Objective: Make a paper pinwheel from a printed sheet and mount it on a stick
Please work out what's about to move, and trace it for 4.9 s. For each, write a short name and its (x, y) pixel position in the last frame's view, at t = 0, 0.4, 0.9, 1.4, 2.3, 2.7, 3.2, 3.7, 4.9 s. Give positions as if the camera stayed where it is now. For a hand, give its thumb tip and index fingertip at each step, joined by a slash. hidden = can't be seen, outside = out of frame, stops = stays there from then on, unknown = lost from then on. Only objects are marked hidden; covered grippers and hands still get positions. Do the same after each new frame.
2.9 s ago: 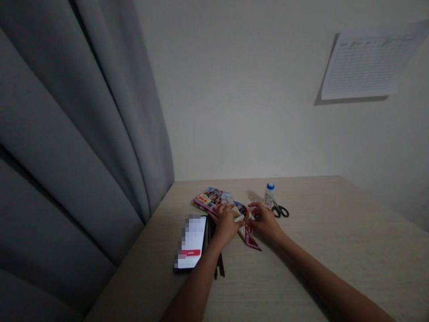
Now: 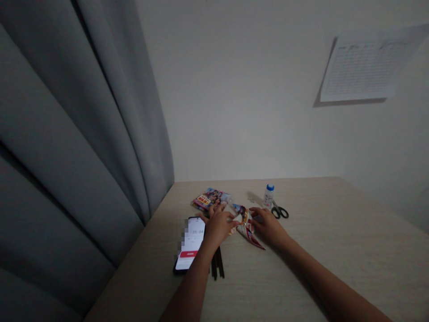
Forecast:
printed paper pinwheel: (244, 222) (243, 222) (243, 222) (243, 223) (247, 222) (249, 222) (249, 222) (251, 221) (253, 220)
thin dark stick: hidden (221, 253) (221, 253) (224, 253) (223, 242) (223, 242) (229, 219) (231, 214) (240, 213)
left hand: (237, 221)/(235, 220) (222, 222)/(221, 219) (217, 228)/(214, 213) (223, 229)/(219, 210) (229, 224)/(227, 223) (228, 224)/(230, 215) (226, 221)/(229, 222) (228, 216)/(229, 215) (237, 215)/(240, 214)
right hand: (252, 220)/(248, 211) (254, 216)/(250, 213) (254, 217)/(251, 216) (253, 218)/(250, 217) (250, 222)/(250, 210) (253, 222)/(250, 211) (253, 226)/(251, 216) (253, 225)/(252, 218) (262, 218)/(254, 216)

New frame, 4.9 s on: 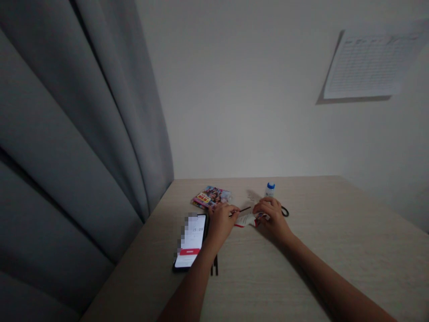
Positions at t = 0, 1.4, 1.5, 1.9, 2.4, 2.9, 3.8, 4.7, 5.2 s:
left hand: (237, 213)/(240, 212) (237, 215)/(241, 214) (237, 215)/(241, 215) (237, 215)/(241, 216) (239, 210)/(243, 212) (240, 211)/(242, 213) (240, 216)/(243, 218) (240, 223)/(243, 225) (240, 223)/(242, 223)
right hand: (262, 216)/(254, 215) (256, 215)/(252, 211) (256, 217)/(252, 213) (256, 217)/(257, 217) (261, 214)/(255, 211) (261, 214)/(256, 211) (257, 218)/(260, 219) (256, 224)/(260, 225) (256, 224)/(259, 225)

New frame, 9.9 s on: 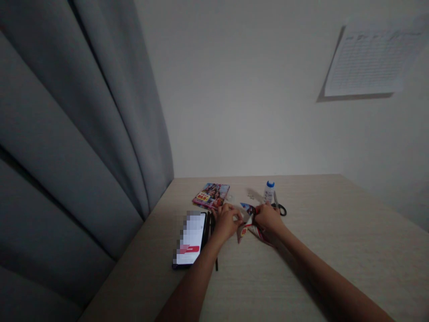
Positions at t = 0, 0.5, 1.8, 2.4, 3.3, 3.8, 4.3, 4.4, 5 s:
printed paper pinwheel: (252, 221) (252, 220) (254, 216) (254, 211) (253, 199) (253, 188) (255, 190) (254, 190) (247, 191)
thin dark stick: hidden hidden (236, 222) (234, 218) (234, 211) (240, 210) (247, 214) (247, 214) (250, 219)
left hand: (241, 222)/(241, 220) (241, 222)/(241, 219) (231, 226)/(230, 224) (230, 220)/(229, 219) (228, 214)/(229, 214) (236, 213)/(237, 215) (243, 219)/(244, 220) (244, 220)/(245, 220) (241, 219)/(242, 219)
right hand: (259, 218)/(254, 217) (258, 219)/(256, 219) (256, 215)/(254, 210) (257, 213)/(254, 207) (264, 204)/(267, 199) (252, 213)/(251, 213) (251, 214)/(250, 214) (250, 214)/(250, 214) (253, 216)/(253, 217)

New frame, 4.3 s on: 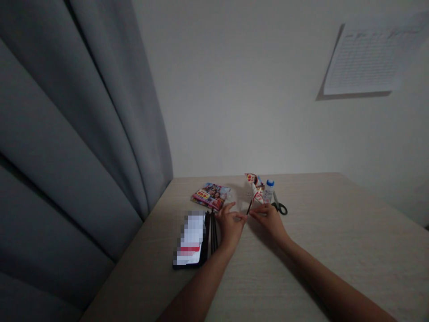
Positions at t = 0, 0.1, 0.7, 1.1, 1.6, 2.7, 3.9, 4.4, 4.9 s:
printed paper pinwheel: (255, 188) (255, 188) (248, 189) (243, 191) (246, 187) (292, 184) (291, 200) (305, 195) (311, 193)
thin dark stick: (248, 212) (248, 212) (251, 217) (251, 219) (257, 216) (299, 213) (309, 216) (324, 209) (329, 208)
left hand: (244, 218)/(245, 218) (245, 218)/(246, 219) (242, 218)/(243, 217) (235, 212)/(234, 212) (235, 214)/(233, 212) (293, 227)/(292, 219) (303, 232)/(304, 221) stops
right hand: (251, 212)/(251, 212) (251, 212)/(251, 212) (254, 214)/(254, 216) (253, 217)/(253, 218) (258, 212)/(257, 214) (299, 210)/(299, 212) (314, 219)/(307, 214) (320, 217)/(312, 210) (328, 215)/(320, 209)

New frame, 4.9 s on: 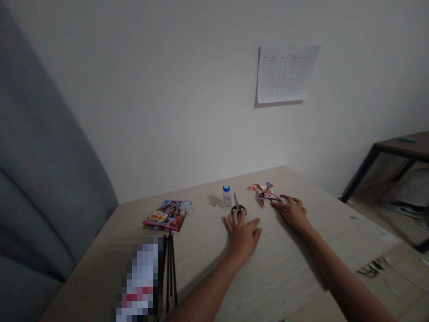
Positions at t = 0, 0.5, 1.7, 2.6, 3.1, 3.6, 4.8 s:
thin dark stick: (278, 201) (277, 204) (277, 216) stops
left hand: (260, 231)/(260, 220) (258, 230)/(258, 218) (204, 237)/(202, 227) (194, 232)/(190, 223) (181, 232)/(179, 225) (175, 232)/(178, 228) (183, 226)/(185, 224)
right hand: (278, 207)/(272, 203) (270, 207)/(267, 206) (212, 232)/(206, 228) stops

